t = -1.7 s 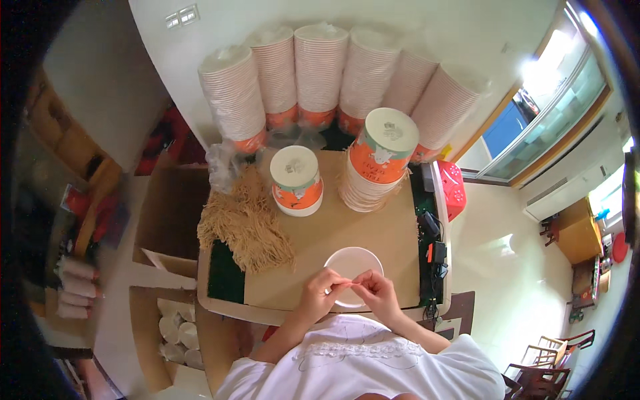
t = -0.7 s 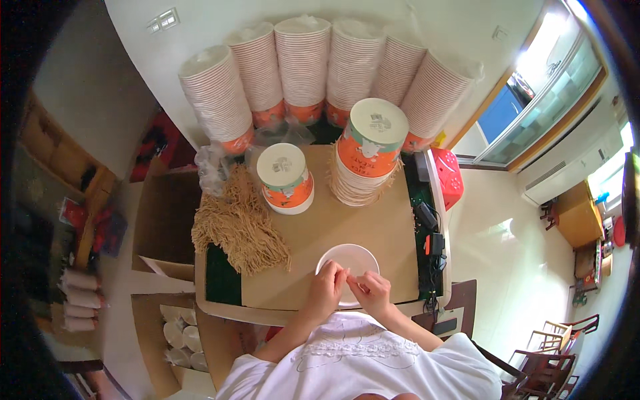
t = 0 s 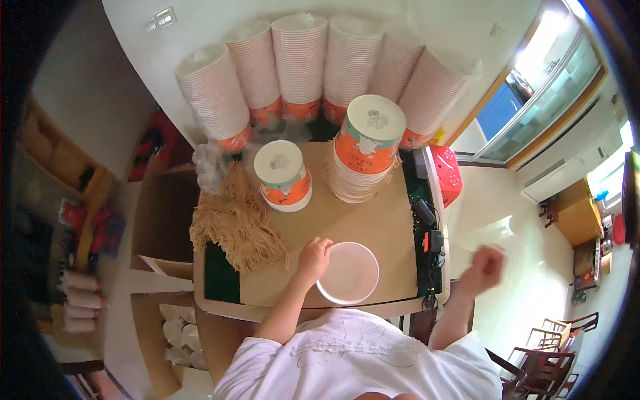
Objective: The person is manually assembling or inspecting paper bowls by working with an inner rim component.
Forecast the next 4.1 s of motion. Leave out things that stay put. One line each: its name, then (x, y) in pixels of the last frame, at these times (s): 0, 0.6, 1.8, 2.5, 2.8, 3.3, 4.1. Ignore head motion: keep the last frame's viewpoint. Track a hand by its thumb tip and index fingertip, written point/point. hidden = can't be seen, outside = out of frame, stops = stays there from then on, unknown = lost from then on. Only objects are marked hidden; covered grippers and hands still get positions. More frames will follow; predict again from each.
white paper bucket: (348, 273) (352, 273) (353, 271) (362, 269) (367, 265) (369, 260) (359, 284)
piece of tan twine: (335, 265) (327, 260) (322, 276) (331, 272) (336, 267) (338, 271) (336, 251)
left hand: (328, 251)/(330, 244) (323, 267)/(323, 251) (319, 281)/(319, 274) (328, 273)/(326, 272) (333, 267)/(331, 266) (329, 262)/(331, 263) (330, 247)/(334, 249)
right hand: (479, 250)/(481, 253) (338, 258)/(339, 256) (327, 276)/(328, 276) (335, 273)/(335, 272) (340, 267)/(339, 267) (346, 274)/(347, 264) (341, 254)/(342, 252)

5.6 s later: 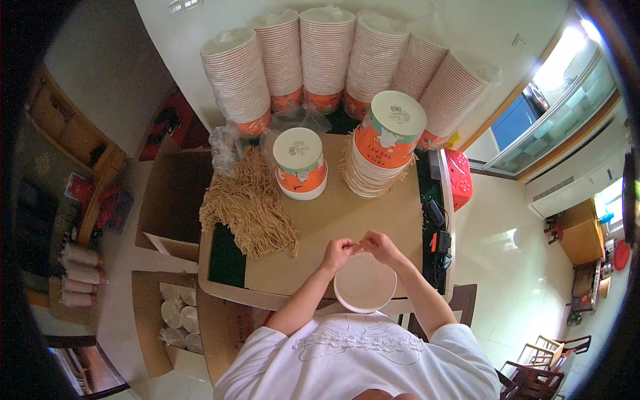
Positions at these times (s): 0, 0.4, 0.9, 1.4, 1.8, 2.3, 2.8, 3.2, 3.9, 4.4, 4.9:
left hand: (359, 247)/(357, 249) (357, 247)/(355, 249) (356, 248)/(355, 250) (356, 248)/(355, 251) (356, 249)/(355, 252) (346, 251)/(345, 252) (345, 250)/(348, 250) (338, 250)/(345, 252) (350, 247)/(350, 251) (347, 245)/(349, 249) (345, 248)/(348, 249)
right hand: (363, 243)/(363, 244) (362, 245)/(364, 243) (363, 241)/(364, 243) (360, 241)/(364, 245) (362, 244)/(363, 245) (360, 246)/(362, 243) (360, 245)/(360, 244) (361, 244)/(362, 243) (357, 249)/(357, 248) stops

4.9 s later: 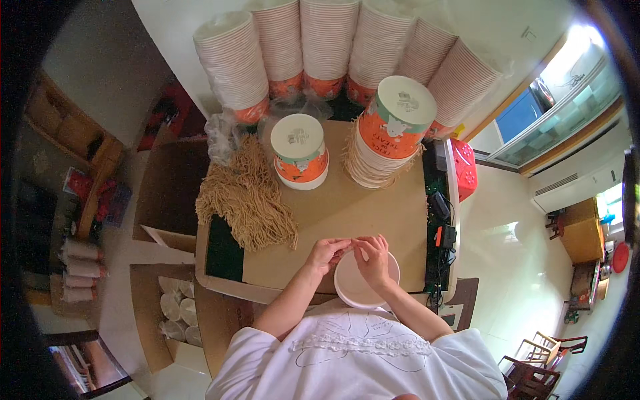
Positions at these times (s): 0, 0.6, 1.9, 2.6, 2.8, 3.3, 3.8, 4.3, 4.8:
left hand: (347, 242)/(349, 243) (346, 245)/(350, 244) (344, 245)/(346, 241) (344, 251)/(344, 245) (344, 252)/(344, 248) (337, 239)/(338, 235) (341, 244)/(342, 241) (345, 244)/(347, 242) (341, 240)/(344, 234)

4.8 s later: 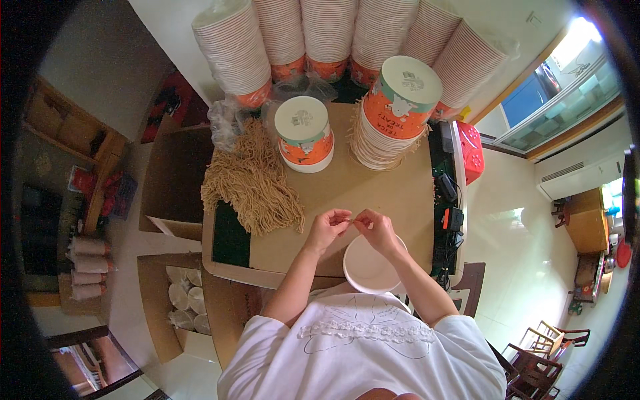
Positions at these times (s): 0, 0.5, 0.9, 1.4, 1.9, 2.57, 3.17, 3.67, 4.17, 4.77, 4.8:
piece of tan twine: (352, 221) (350, 221) (360, 216) (360, 215) (366, 223) (363, 225) (360, 225) (361, 225) (360, 229) (362, 223) (363, 223)
left hand: (348, 222)/(350, 216) (347, 214)/(347, 214) (355, 201)/(353, 202) (350, 202)/(349, 204) (361, 223)/(363, 217) (362, 224)/(362, 222) (359, 223)/(357, 222) (353, 218)/(352, 219) (358, 215)/(358, 219) stops
right hand: (358, 223)/(360, 222) (357, 222)/(358, 220) (361, 208)/(360, 211) (365, 215)/(365, 219) (368, 227)/(367, 231) (366, 224)/(365, 229) (364, 224)/(365, 231) (365, 232)/(366, 235) (367, 239)/(368, 237) (364, 230)/(363, 233) (365, 231)/(364, 234)

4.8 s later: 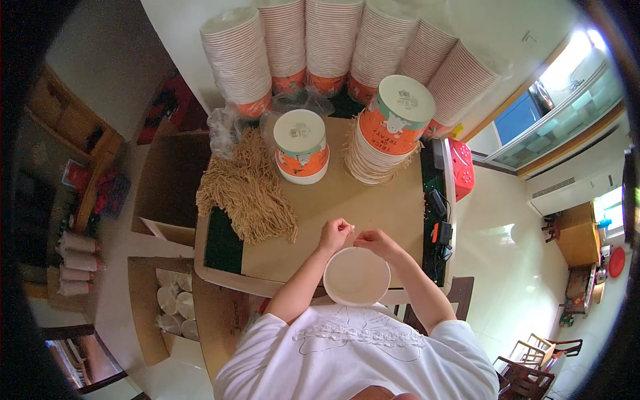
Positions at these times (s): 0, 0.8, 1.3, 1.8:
white paper bucket: (356, 276) (356, 276) (354, 262) (349, 256)
piece of tan twine: (354, 235) (353, 234) (342, 222) hidden
left hand: (352, 226)/(350, 230) (350, 225)/(348, 229) (338, 236)/(332, 230) (319, 248)/(319, 243)
right hand: (356, 243)/(355, 246) (355, 237)/(353, 242) (379, 233)/(377, 237) (422, 222)/(419, 223)

